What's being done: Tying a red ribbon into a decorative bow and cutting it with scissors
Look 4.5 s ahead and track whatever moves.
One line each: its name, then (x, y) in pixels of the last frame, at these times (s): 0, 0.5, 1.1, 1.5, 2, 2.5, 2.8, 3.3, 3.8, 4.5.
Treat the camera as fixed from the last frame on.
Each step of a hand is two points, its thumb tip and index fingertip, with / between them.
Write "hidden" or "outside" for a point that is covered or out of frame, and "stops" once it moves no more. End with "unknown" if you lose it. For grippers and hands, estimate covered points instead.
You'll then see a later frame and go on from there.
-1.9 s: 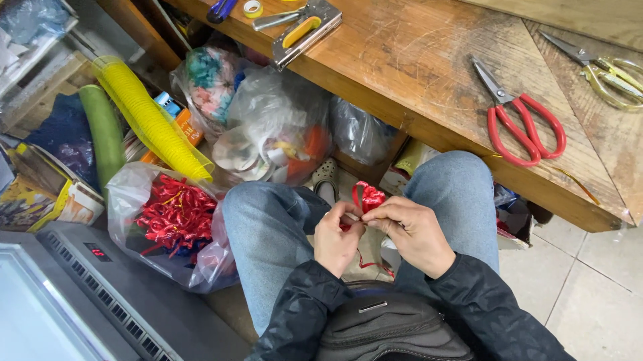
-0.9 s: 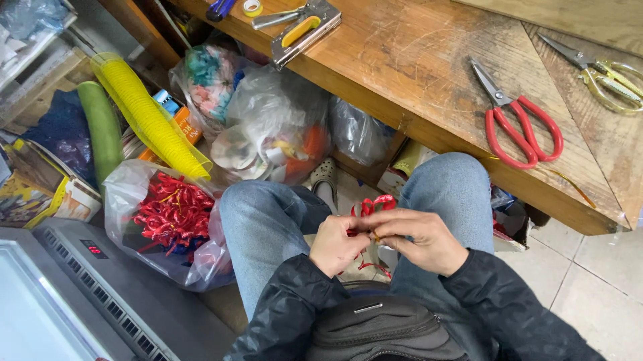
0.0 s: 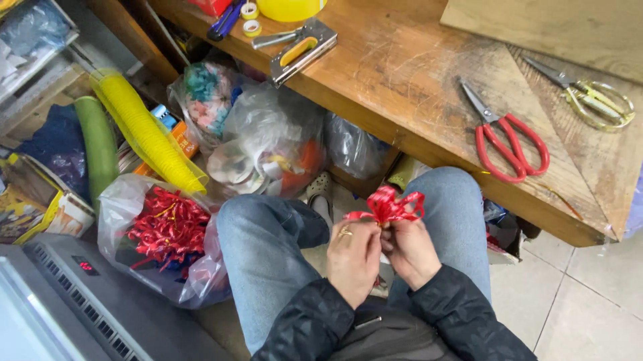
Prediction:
red ribbon bow with gold twist tie: (388, 210) (395, 217) (400, 242) (391, 235) (401, 233) (381, 228) (391, 238) (375, 231) (373, 222) (364, 222)
left hand: (376, 234)/(378, 232) (389, 224)/(382, 217) (379, 239)/(379, 223) (387, 232)/(384, 227) (390, 236)/(394, 229) (388, 244)/(381, 229) (376, 232)/(350, 204) (389, 240)/(372, 220) (369, 228)/(363, 221) (367, 228)/(360, 220)
right hand: (384, 222)/(393, 221) (379, 214)/(386, 196) (401, 203)/(400, 197) (389, 216)/(386, 213) (399, 243)/(379, 225) (405, 207)/(394, 196) (389, 214)/(390, 220) (394, 207)/(397, 215) (388, 231)/(397, 197) (405, 223)/(401, 196)

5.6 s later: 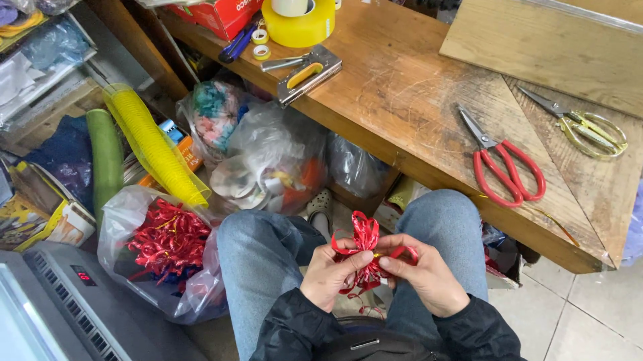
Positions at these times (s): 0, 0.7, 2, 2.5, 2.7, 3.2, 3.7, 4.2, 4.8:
red ribbon bow with gold twist tie: (367, 254) (372, 257) (378, 253) (388, 247) (380, 244) (363, 245) (373, 247) stops
left hand: (370, 255)/(368, 250) (375, 260)/(371, 260) (367, 255)/(361, 248) (380, 255)/(367, 228) (377, 249)/(371, 240) (367, 244)/(358, 235) (371, 246)/(366, 241) (378, 249)/(373, 253) (386, 253)/(375, 248)
right hand: (379, 261)/(374, 246) (395, 244)/(375, 237) (393, 229)/(394, 234) (403, 218)/(399, 224) (387, 235)/(383, 232) (388, 244)/(382, 240) (390, 243)/(384, 241) (396, 244)/(389, 247) (405, 239)/(386, 223)

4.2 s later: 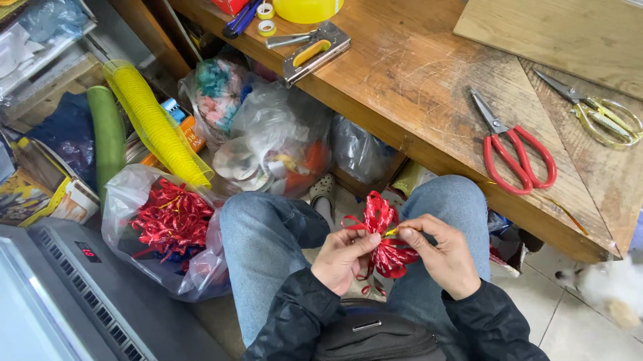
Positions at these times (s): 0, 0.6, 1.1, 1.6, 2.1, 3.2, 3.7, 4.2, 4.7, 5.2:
red ribbon bow with gold twist tie: (382, 237) (380, 233) (387, 237) (382, 227) (384, 237) (401, 214) (358, 217) (361, 241) (367, 229) (372, 234)
left hand: (384, 232)/(378, 236) (392, 236)/(381, 231) (368, 229)/(361, 217) (385, 236)/(376, 230) (381, 248)/(376, 240) (356, 246)/(351, 223) (355, 229)/(348, 219) (350, 255)/(353, 231) (365, 243)/(357, 232) (374, 240)/(367, 235)
right hand: (403, 228)/(395, 230) (413, 223)/(393, 207) (397, 212)/(397, 206) (394, 209)/(393, 213) (398, 210)/(395, 204) (422, 211)/(424, 183) (451, 203)/(431, 184) (406, 231)/(400, 199) (401, 224)/(391, 213) (391, 214)/(385, 217)

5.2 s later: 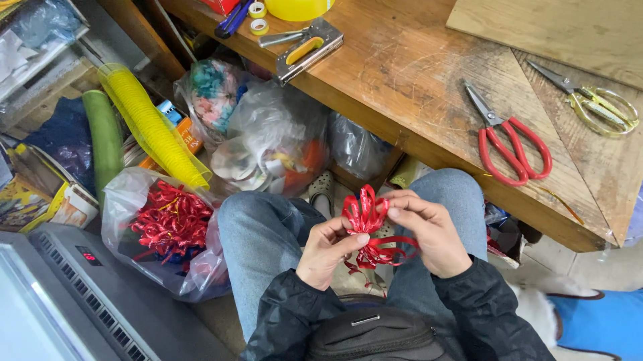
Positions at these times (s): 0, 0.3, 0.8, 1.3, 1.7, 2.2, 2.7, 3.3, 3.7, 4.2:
red ribbon bow with gold twist tie: (370, 231) (371, 232) (373, 240) (360, 223) (357, 218) (360, 220) (366, 226) (370, 230) (357, 220) (363, 221)
left hand: (372, 237)/(364, 231) (370, 236)/(364, 234) (373, 235)/(368, 240) (353, 225)/(351, 228) (349, 221)/(345, 224) (351, 222)/(354, 223) (360, 224)/(360, 226) (370, 226)/(368, 231) (348, 217)/(348, 224) (361, 226)/(356, 227)
right hand: (388, 210)/(382, 213) (379, 213)/(386, 190) (387, 214)/(384, 207) (422, 201)/(418, 173) (389, 237)/(390, 230) (392, 213)/(384, 203) (381, 204)/(378, 201) (390, 201)/(387, 199) (414, 203)/(409, 180) (411, 203)/(398, 204)

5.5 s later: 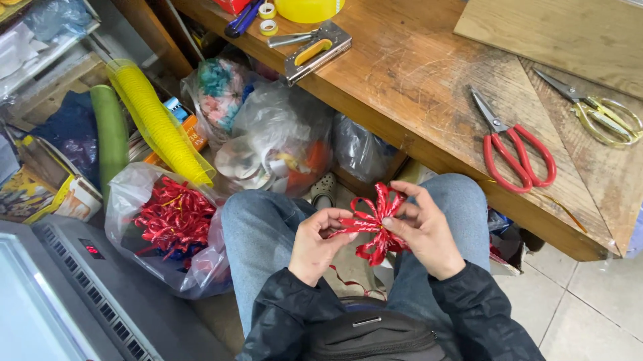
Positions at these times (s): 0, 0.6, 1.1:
red ribbon bow with gold twist tie: (380, 224) (362, 220) (324, 227)
left hand: (358, 235)/(352, 213) (338, 252)/(348, 249) (308, 247)/(312, 218)
right hand: (383, 222)/(394, 183) (444, 175)/(452, 149) (507, 152)/(508, 152)

